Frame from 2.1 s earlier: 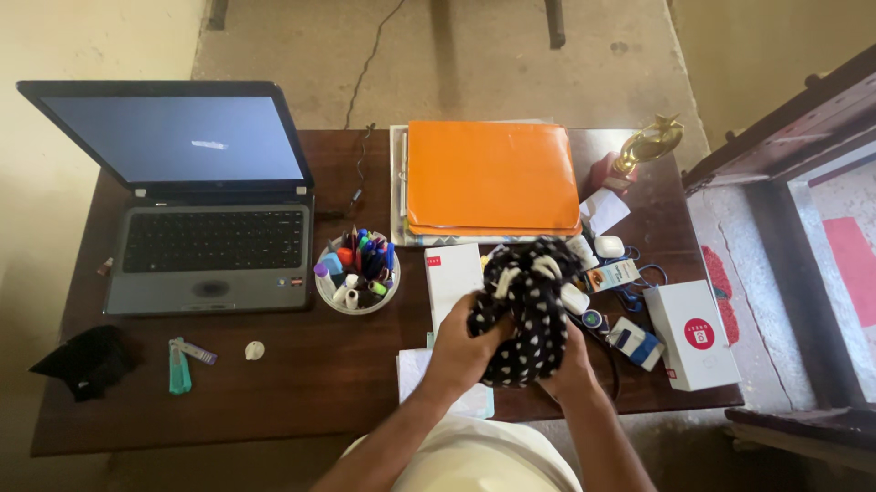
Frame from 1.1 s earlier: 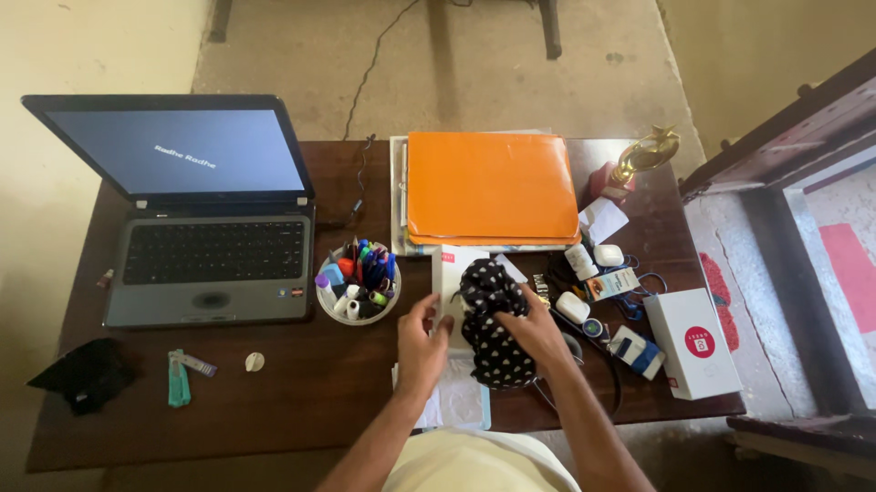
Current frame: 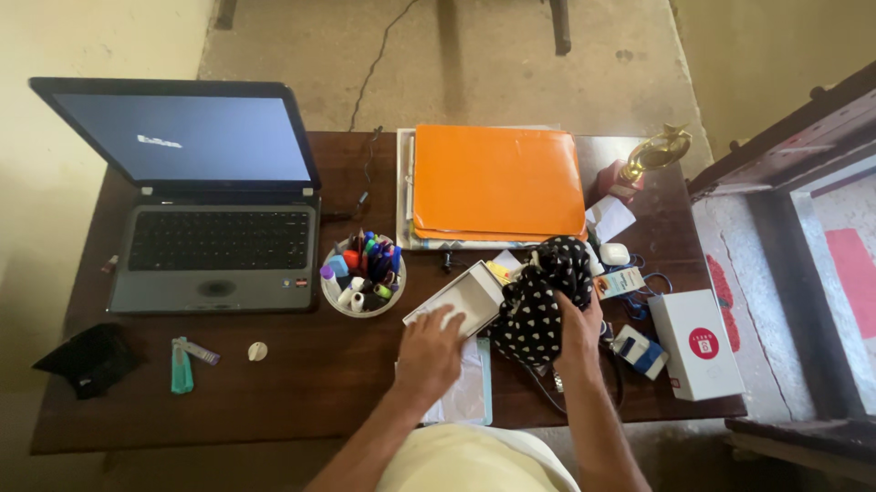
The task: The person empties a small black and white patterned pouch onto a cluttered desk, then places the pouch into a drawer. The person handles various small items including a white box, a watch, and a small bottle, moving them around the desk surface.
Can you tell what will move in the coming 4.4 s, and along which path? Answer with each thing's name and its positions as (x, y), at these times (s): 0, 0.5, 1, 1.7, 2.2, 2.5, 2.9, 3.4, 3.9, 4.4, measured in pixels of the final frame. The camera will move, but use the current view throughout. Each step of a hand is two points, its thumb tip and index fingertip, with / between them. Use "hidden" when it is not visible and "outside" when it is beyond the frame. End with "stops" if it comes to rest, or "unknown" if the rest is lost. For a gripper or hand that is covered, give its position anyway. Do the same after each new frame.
black pouch with white hearts: (542, 303) (570, 301) (609, 301) (612, 312) (632, 321) (653, 339) (684, 340) (713, 328) (724, 331) (703, 338)
white open box tray: (456, 305) (464, 306) (462, 300) (439, 330) (428, 333) stops
yellow flat packet: (500, 272) (500, 272) (500, 272) (500, 272) (500, 272) (542, 276) (530, 281) (505, 269) stops
small white and teal medicine carton: (619, 283) (619, 283) (619, 283) (619, 283) (619, 283) (619, 283) (619, 283) (619, 283) (619, 283) (645, 283)
left hand: (464, 339)/(461, 315) (448, 340)/(441, 333) (490, 330)/(463, 260) (475, 331)/(418, 274) (494, 311)/(478, 276) (509, 294)/(517, 272) (493, 293)/(515, 271) (529, 296)/(537, 281) (580, 312)/(565, 297) (609, 313)/(605, 266)
right hand: (555, 289)/(565, 273) (585, 286)/(592, 271) (628, 286)/(634, 274) (628, 298)/(638, 282) (653, 307)/(660, 290) (685, 319)/(674, 308) (715, 318)/(704, 308) (722, 316)/(717, 297) (747, 306)/(736, 297) (717, 316)/(710, 312)

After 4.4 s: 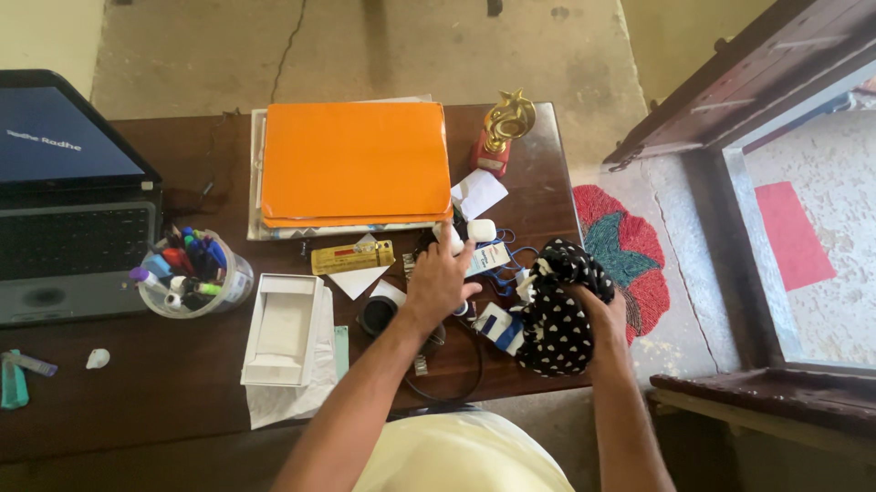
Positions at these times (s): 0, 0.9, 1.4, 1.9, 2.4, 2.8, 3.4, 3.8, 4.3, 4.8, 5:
black pouch with white hearts: (561, 309) (551, 301) (554, 300) (560, 304) (562, 310) (557, 305) (552, 311) (536, 294) (435, 288) (378, 289) (363, 286)
small white pill bottle: (449, 238) (400, 241) (389, 246) stops
small white and teal medicine carton: (486, 258) (421, 270) (414, 272) (407, 274) stops
small green-tipped marker: hidden hidden hidden hidden (452, 216) (451, 214) (457, 217) (453, 234) hidden hidden hidden
left hand: (477, 290)/(470, 242) (405, 294)/(401, 267) (456, 272)/(453, 253) (461, 228)/(464, 197) (440, 206)/(447, 175) (448, 215)/(457, 205) (457, 223)/(453, 214) (457, 242)/(457, 226) (418, 283)/(414, 274) (343, 278)/(347, 263) (315, 263)/(314, 254)
right hand: (571, 286)/(571, 281) (563, 276)/(559, 272) (567, 275)/(562, 271) (574, 281)/(567, 276) (576, 285)/(573, 283) (569, 282)/(566, 278) (567, 287)/(563, 284) (550, 275)/(544, 270) (438, 278)/(437, 250) (407, 270)/(401, 250) (390, 267)/(395, 252)

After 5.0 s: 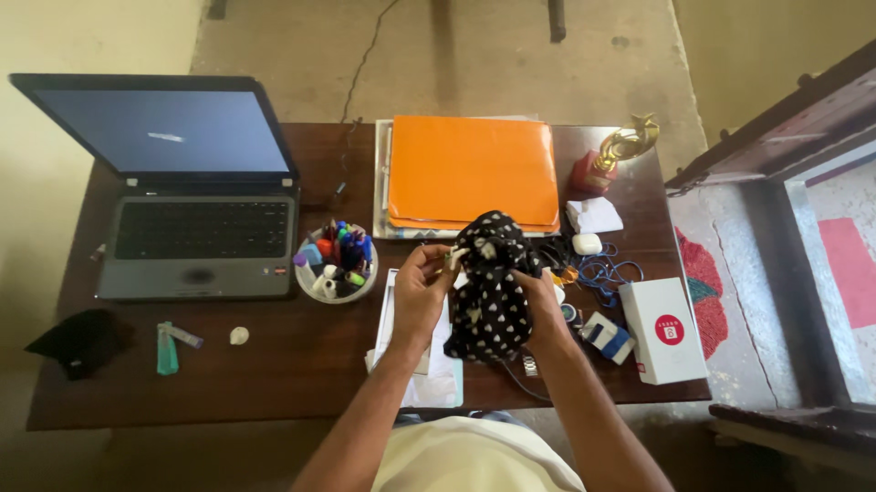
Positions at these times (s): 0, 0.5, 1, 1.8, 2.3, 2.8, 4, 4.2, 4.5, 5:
black pouch with white hearts: (491, 288) (458, 315) (467, 306) (484, 287) (512, 281) (587, 270) (619, 302) stops
left hand: (458, 263)/(456, 255) (435, 295)/(434, 281) (395, 300)/(387, 292) (346, 259)/(345, 250) (360, 272)/(358, 268) (364, 265)/(355, 256) (538, 352)/(537, 339) (543, 357)/(532, 345) (542, 346)/(535, 340) (535, 318)/(532, 313)
right hand: (514, 273)/(513, 260) (476, 298)/(471, 278) (493, 290)/(494, 271) (511, 273)/(501, 255) (540, 269)/(542, 253) (625, 263)/(606, 249) (634, 295)/(644, 277) (632, 296)/(639, 279) (630, 298)/(634, 280) (635, 295)/(641, 279)

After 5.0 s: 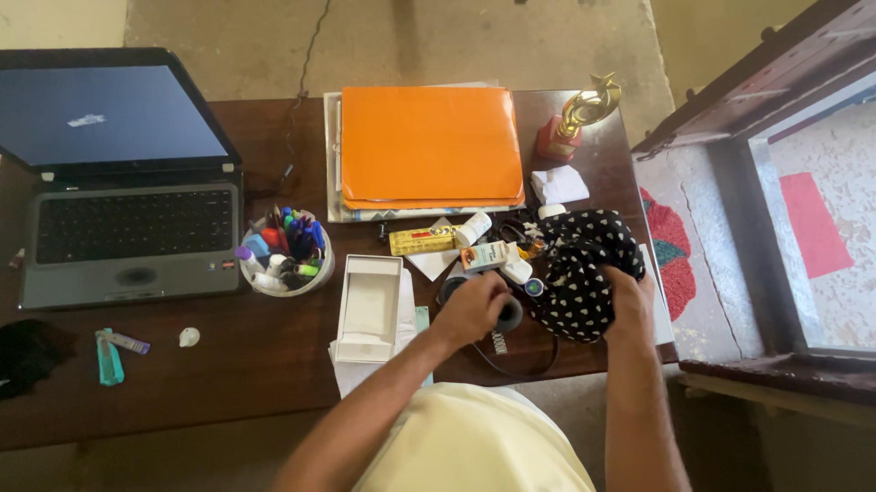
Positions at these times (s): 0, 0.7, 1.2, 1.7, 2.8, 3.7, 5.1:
black pouch with white hearts: (583, 273) (449, 295) (476, 268) (457, 288) (432, 297) (435, 293) (561, 260)
metal safety pin: (506, 291) (454, 283) (413, 277) hidden hidden hidden hidden
left hand: (506, 296)/(504, 291) (433, 288)/(427, 274) (415, 281)/(408, 276) (433, 294)/(436, 282) (407, 285)/(404, 281) (402, 296)/(401, 283) (135, 335)/(111, 328)
right hand: (604, 267)/(610, 250) (465, 284)/(462, 262) (492, 263)/(496, 246) (468, 275)/(464, 259) (454, 283)/(453, 265) (456, 280)/(449, 266) (582, 247)/(577, 231)

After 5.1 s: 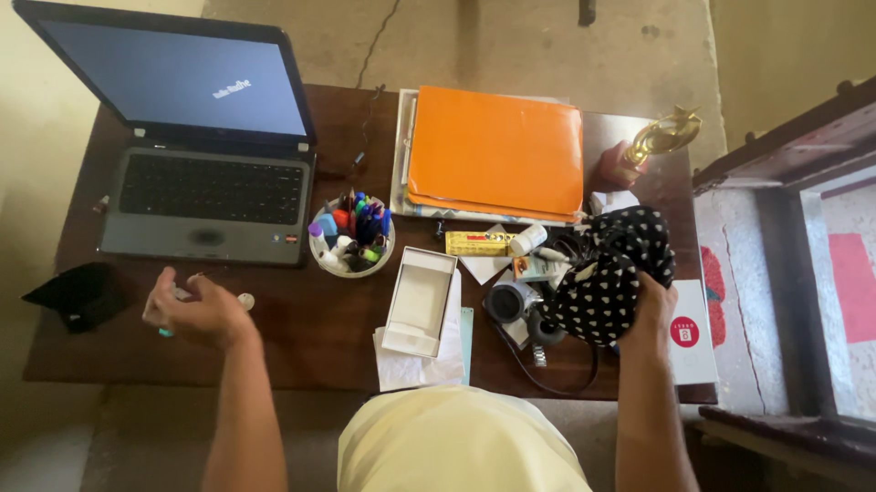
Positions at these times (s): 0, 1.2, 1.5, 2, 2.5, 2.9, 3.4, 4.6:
black pouch with white hearts: (612, 276) (656, 326) (652, 323) (658, 327) (679, 329) (683, 341) (596, 291) (474, 289)
small white and teal medicine carton: (538, 268) (538, 268) (541, 261) (524, 257) (514, 257) stops
round black lid: (504, 302) (490, 290) (489, 289) (486, 287) stops
left hand: (192, 284)/(173, 274) (489, 288)/(483, 265) (514, 279)/(507, 246) (504, 283)/(491, 252) (567, 311)/(569, 278) (571, 313)/(576, 295) (549, 267)/(543, 259) (461, 269)/(457, 253)
right hand: (637, 266)/(632, 249) (687, 307)/(683, 293) (683, 303)/(682, 289) (690, 306)/(689, 298) (721, 314)/(709, 306) (717, 324)/(708, 316) (616, 292)/(633, 269) (486, 286)/(494, 246)

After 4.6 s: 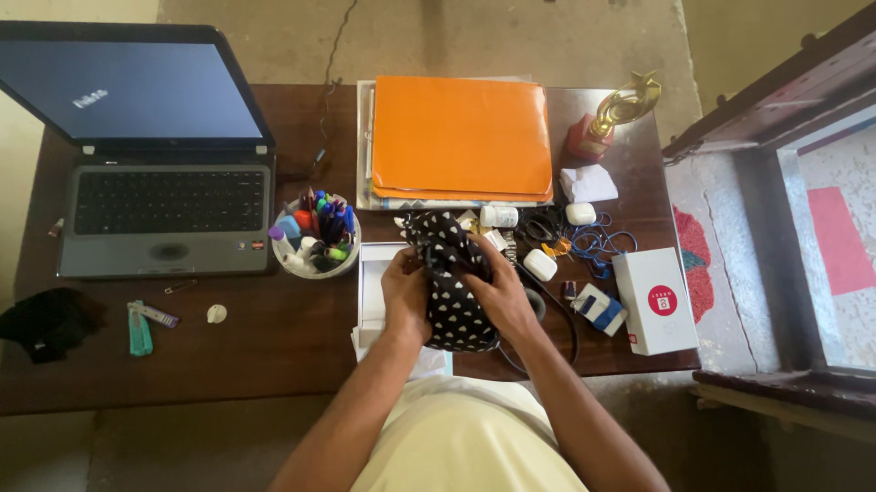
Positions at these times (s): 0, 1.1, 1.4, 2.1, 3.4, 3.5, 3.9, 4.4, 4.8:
black pouch with white hearts: (452, 282) (456, 282) (453, 290) (457, 274) (522, 264) (536, 261) (614, 268) (657, 301) (658, 315)
small blue bottle with round cap: hidden hidden hidden (406, 252) hidden hidden (328, 239) stops
left hand: (437, 263)/(431, 247) (441, 275)/(443, 258) (442, 269)/(434, 246) (404, 256)/(401, 242) (346, 227)/(332, 230) (354, 227)/(342, 229) (456, 246)/(445, 242) (543, 280)/(541, 276) (553, 288)/(569, 281)
right hand: (462, 278)/(467, 237) (466, 264)/(467, 248) (465, 268)/(463, 263) (477, 252)/(471, 241) (550, 246)/(543, 237) (564, 242)/(559, 235) (650, 244)/(637, 243) (700, 273)/(677, 276) (697, 291)/(681, 294)

